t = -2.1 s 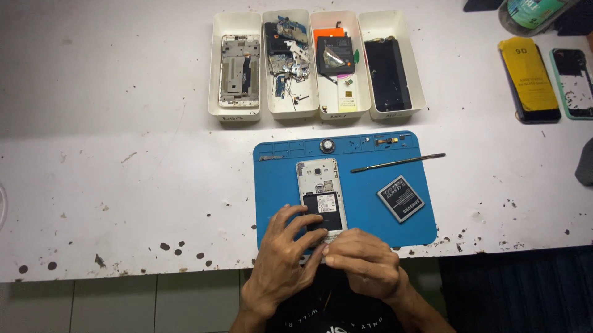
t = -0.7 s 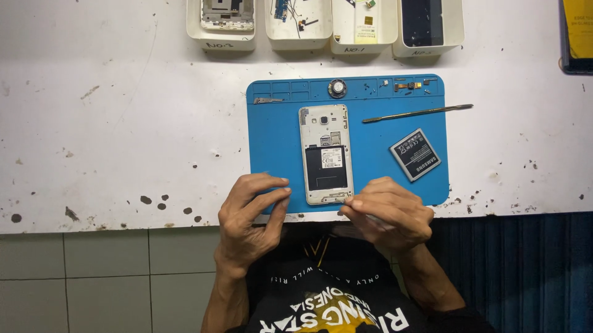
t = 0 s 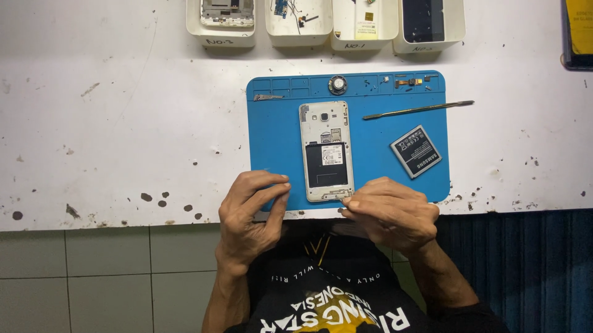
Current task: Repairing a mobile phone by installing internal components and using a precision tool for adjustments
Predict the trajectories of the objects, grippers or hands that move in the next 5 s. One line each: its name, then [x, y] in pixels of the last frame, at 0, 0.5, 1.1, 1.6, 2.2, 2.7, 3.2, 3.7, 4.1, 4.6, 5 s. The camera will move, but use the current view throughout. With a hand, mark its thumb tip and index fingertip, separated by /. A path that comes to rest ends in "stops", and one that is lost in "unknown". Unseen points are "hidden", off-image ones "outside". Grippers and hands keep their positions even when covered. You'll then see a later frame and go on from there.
small black precision screwdriver: hidden hidden [354, 203] [368, 138] [361, 130] [354, 133] [351, 130] [347, 136] [331, 128] [346, 107] [321, 93]
left hand: [287, 191]/[291, 187] [288, 189]/[294, 186] [290, 190]/[293, 181] [307, 183]/[309, 158] [306, 176]/[313, 160] [305, 177]/[313, 161] [306, 177]/[312, 164] [310, 186]/[307, 161] [323, 198]/[309, 169] [317, 203]/[308, 173] [320, 206]/[307, 173]
right hand: [344, 206]/[345, 209] [352, 207]/[340, 212] [359, 212]/[364, 206] [378, 149]/[385, 142] [374, 142]/[368, 137] [367, 143]/[361, 138] [362, 140]/[355, 134] [358, 152]/[356, 136] [347, 140]/[339, 123] [361, 110]/[354, 105] [332, 83]/[329, 81]

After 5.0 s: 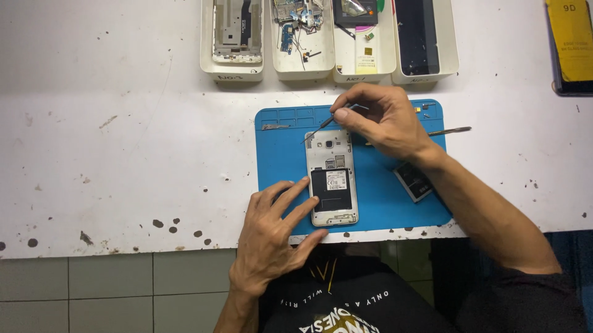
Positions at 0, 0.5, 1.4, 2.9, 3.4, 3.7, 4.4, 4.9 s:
small black precision screwdriver: [326, 123] [321, 109] [317, 111] [381, 104] [398, 183] [384, 208] stops
long double-ended metal pry tool: [436, 133] [436, 133] [436, 133] [436, 133] [436, 133] [409, 141] [370, 112] [379, 112]
left hand: [326, 231]/[313, 199] [323, 226]/[315, 200] [322, 226]/[314, 199] [323, 227]/[313, 198] [323, 228]/[317, 207] [325, 231]/[319, 212] [343, 211]/[329, 170] [346, 213]/[332, 174]
right hand: [337, 115]/[334, 113] [324, 99]/[310, 82] [319, 100]/[307, 88] [384, 106]/[378, 96] [398, 184]/[394, 170] [408, 147]/[403, 132] [355, 122]/[344, 107] [360, 133]/[331, 120]

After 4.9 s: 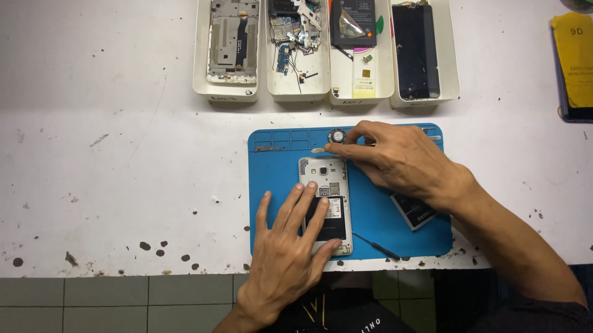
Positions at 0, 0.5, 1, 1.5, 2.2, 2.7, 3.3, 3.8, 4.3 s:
long double-ended metal pry tool: [372, 144] [360, 137] [342, 109] [360, 97] [352, 106] [354, 108] [358, 111] stops
right hand: [356, 158]/[326, 144] [341, 153]/[321, 144] [343, 116]/[335, 112] [322, 143]/[324, 129] [316, 146]/[321, 134] [312, 146]/[323, 134] [313, 147]/[328, 137] stops

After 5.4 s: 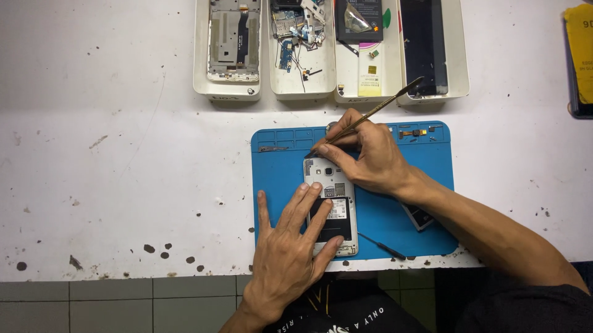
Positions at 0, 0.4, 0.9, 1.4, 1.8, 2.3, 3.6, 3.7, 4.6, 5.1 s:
long double-ended metal pry tool: [366, 117] [365, 115] [370, 117] [373, 120] [373, 121] [376, 124] [375, 122] [373, 123] [366, 121] [325, 95]
right hand: [318, 148]/[330, 139] [317, 149]/[328, 140] [320, 150]/[331, 139] [323, 150]/[334, 140] [322, 150]/[333, 144] [326, 151]/[335, 143] [326, 150]/[335, 141] [324, 151]/[334, 144] [320, 150]/[327, 144] [310, 145]/[307, 138]

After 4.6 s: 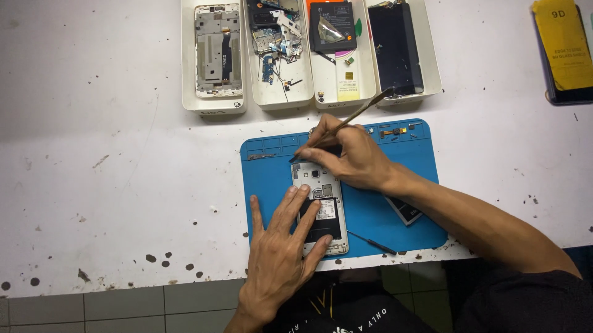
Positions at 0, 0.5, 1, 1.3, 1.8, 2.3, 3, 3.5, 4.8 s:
long double-ended metal pry tool: [344, 123] [303, 102] [289, 105] [286, 106] [286, 106] [288, 111] [282, 112] [282, 113] [305, 115]
right hand: [304, 154]/[310, 147] [293, 149]/[290, 143] [284, 152]/[284, 144] [285, 153]/[284, 147] [283, 155]/[284, 147] [286, 161]/[286, 154] [283, 159]/[275, 146] [284, 161]/[282, 153] [292, 159]/[290, 151]

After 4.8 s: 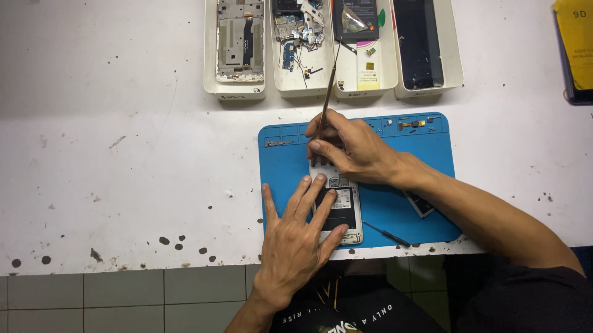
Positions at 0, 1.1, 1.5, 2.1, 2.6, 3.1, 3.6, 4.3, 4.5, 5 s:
long double-ended metal pry tool: [327, 102] [323, 100] [319, 99] [309, 101] [327, 91] [311, 102] [305, 103] [322, 93] [314, 106] [305, 105]
left hand: [347, 227]/[334, 193] [346, 227]/[335, 193] [346, 226]/[335, 193] [347, 227]/[335, 193] [346, 226]/[335, 193] [346, 226]/[335, 193] [347, 226]/[334, 194] [348, 226]/[337, 204] [349, 231]/[336, 209] [355, 243]/[336, 212]
right hand: [312, 145]/[310, 138] [310, 143]/[312, 140] [308, 141]/[311, 137] [306, 143]/[303, 139] [311, 128]/[308, 124] [306, 140]/[304, 141] [304, 143]/[296, 135] [311, 129]/[306, 129] [305, 145]/[301, 142] [301, 147]/[302, 149]

